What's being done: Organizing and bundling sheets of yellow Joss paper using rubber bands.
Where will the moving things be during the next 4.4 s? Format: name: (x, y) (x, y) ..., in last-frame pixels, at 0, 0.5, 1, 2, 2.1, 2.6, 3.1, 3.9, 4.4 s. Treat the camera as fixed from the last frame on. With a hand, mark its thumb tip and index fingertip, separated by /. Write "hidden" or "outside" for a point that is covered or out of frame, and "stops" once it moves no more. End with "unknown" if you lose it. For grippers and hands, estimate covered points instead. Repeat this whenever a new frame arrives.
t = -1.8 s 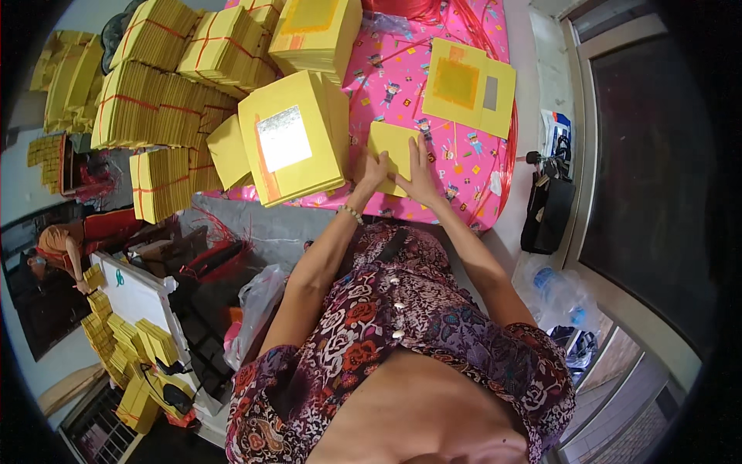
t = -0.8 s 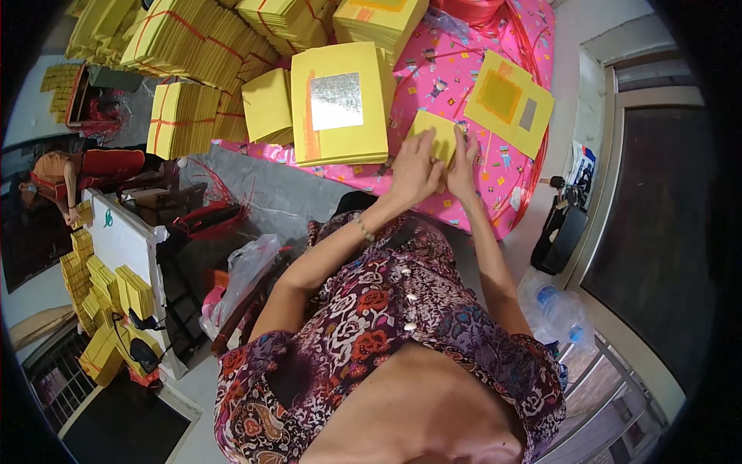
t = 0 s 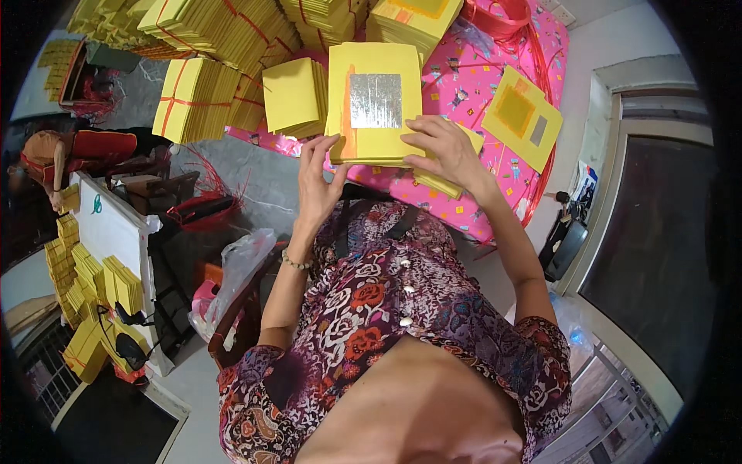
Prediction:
left hand: (347, 165)/(338, 138) (353, 157)/(340, 134) (362, 151)/(342, 131) (360, 151)/(342, 134) (359, 152)/(342, 133) (361, 152)/(345, 134) (362, 150)/(341, 127) (340, 134)/(340, 125) (346, 137)/(341, 126)
right hand: (414, 157)/(413, 138) (421, 144)/(422, 141) (420, 141)/(421, 142) (419, 142)/(421, 144) (418, 144)/(421, 144) (391, 159)/(395, 139) (391, 150)/(391, 145) stops

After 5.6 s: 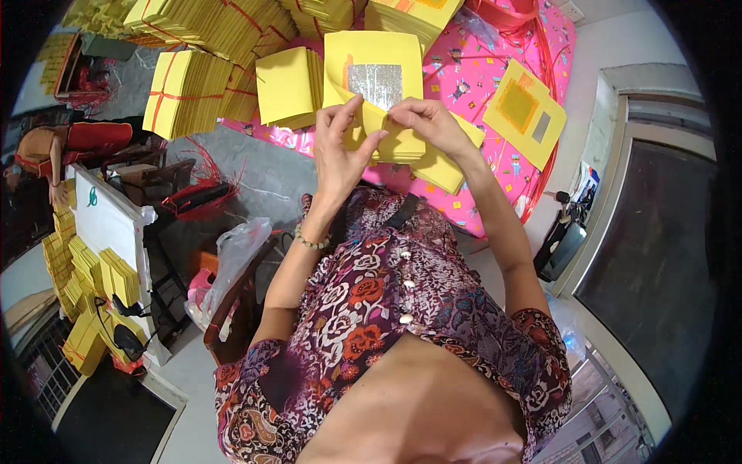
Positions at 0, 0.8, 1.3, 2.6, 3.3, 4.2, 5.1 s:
bunch of yellow joss paper sheets: (372, 81) (376, 81) (375, 82) (377, 76) (426, 85) (417, 111) (432, 119)
left hand: (383, 135)/(360, 98) (387, 138)/(367, 98) (384, 138)/(365, 100) (338, 89)/(330, 84) (389, 121)/(384, 107) (401, 96)/(401, 71) (417, 106)/(414, 77)

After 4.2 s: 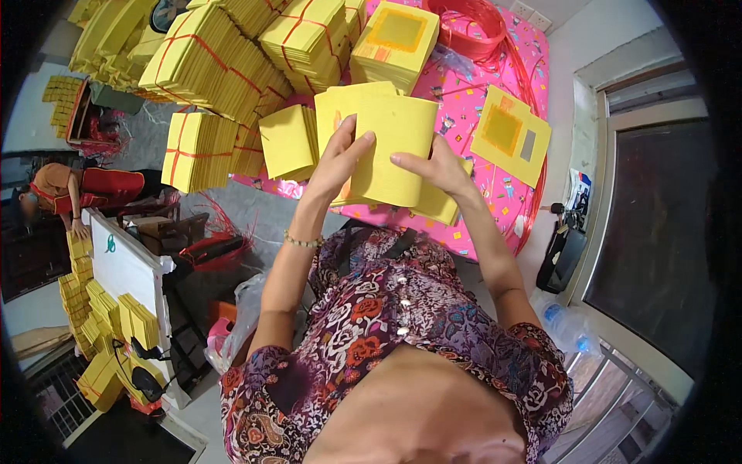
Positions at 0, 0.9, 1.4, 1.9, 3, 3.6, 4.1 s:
bunch of yellow joss paper sheets: (393, 148) (403, 152) (410, 158) (413, 164) (416, 189) (411, 196) (394, 206)
left hand: (375, 137)/(375, 116) (389, 142)/(383, 119) (393, 157)/(388, 132) (390, 163)/(385, 145) (396, 173)/(395, 154) (394, 180)/(393, 156) (378, 196)/(376, 177)
right hand: (395, 156)/(393, 130) (410, 157)/(413, 129) (415, 169)/(419, 143) (415, 174)/(417, 149) (451, 156)/(441, 156) (434, 190)/(428, 192) (408, 223)/(404, 223)

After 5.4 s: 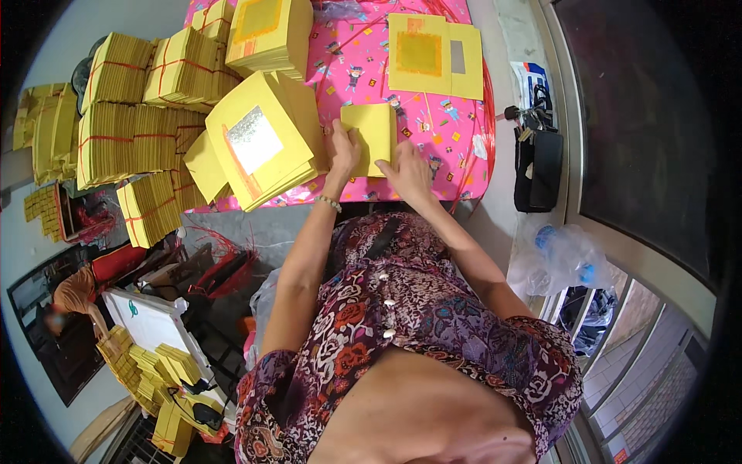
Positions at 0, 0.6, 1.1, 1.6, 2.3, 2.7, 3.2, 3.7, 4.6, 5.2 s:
bunch of yellow joss paper sheets: (366, 139) (372, 140) (361, 140) (347, 162) stops
left hand: (355, 128)/(346, 125) (361, 129)/(346, 120) (378, 174)/(374, 150) (289, 194)/(245, 186) (293, 190)/(257, 180) (299, 191)/(259, 180) (299, 197)/(261, 186) (299, 197)/(262, 185) stops
right hand: (382, 165)/(399, 156) (377, 167)/(384, 123) (380, 153)/(381, 114) (337, 134)/(350, 136) (342, 133)/(352, 128) (326, 124)/(340, 109) (325, 107)/(335, 89) (274, 76)/(271, 66) (265, 78)/(259, 72) (274, 83)/(266, 69)

